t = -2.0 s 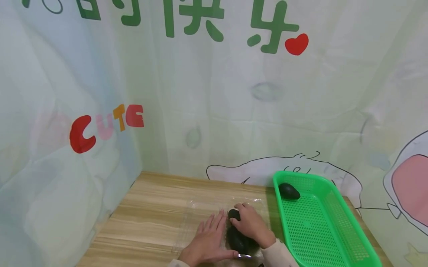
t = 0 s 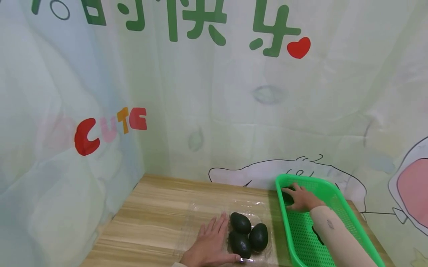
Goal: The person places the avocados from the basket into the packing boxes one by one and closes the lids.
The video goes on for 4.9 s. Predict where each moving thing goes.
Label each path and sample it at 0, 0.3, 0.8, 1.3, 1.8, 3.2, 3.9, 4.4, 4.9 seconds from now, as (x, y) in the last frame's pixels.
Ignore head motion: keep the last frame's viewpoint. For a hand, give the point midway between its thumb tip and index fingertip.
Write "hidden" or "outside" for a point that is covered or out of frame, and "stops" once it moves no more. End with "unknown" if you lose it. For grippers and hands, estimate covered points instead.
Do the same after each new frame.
dark green avocado: (289, 197) (288, 196) (288, 200) (289, 201) (294, 203) (286, 196) (261, 200) (253, 204) (252, 206)
right hand: (274, 198) (275, 196) (274, 200) (275, 202) (279, 205) (270, 194) (246, 197) (238, 202) (239, 204)

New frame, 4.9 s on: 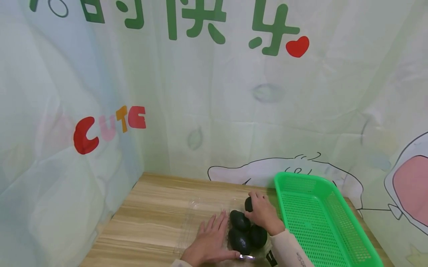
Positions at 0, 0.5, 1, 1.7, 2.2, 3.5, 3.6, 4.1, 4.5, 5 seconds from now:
dark green avocado: (251, 204) (253, 205) (254, 206) (256, 213) (257, 214) (253, 243) stops
right hand: (238, 202) (240, 203) (242, 206) (246, 208) (249, 201) (246, 194) (246, 195) (243, 202) (244, 206) (249, 216)

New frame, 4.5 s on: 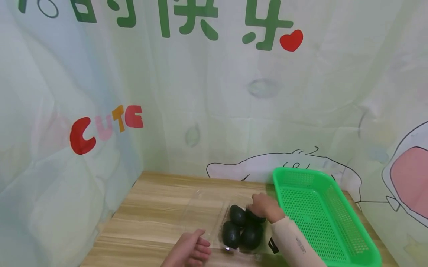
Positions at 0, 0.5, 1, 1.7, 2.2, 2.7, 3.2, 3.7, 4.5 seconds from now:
clear plastic clamshell box: (225, 220) (226, 219) (228, 218) (233, 218) (233, 219) (233, 217) (233, 213) (233, 215) (234, 223)
left hand: (200, 236) (195, 224) (195, 216) (200, 206) (202, 202) (205, 191) (204, 180) (201, 179) (200, 190)
right hand: (242, 203) (247, 212) (251, 223) (255, 231) (254, 232) (253, 234) (254, 234) (255, 232) (258, 229)

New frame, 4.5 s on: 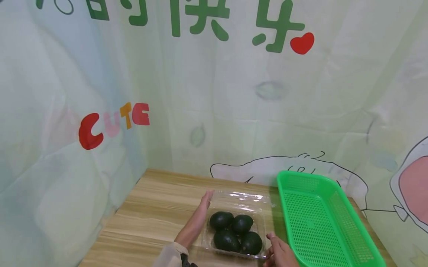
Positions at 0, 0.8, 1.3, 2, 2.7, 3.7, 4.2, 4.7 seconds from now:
clear plastic clamshell box: (237, 225) (237, 229) stops
left hand: (203, 190) (202, 202) (202, 208) (201, 214) (198, 242) stops
right hand: (260, 232) (264, 232) (259, 240) (256, 255) (254, 256) unknown

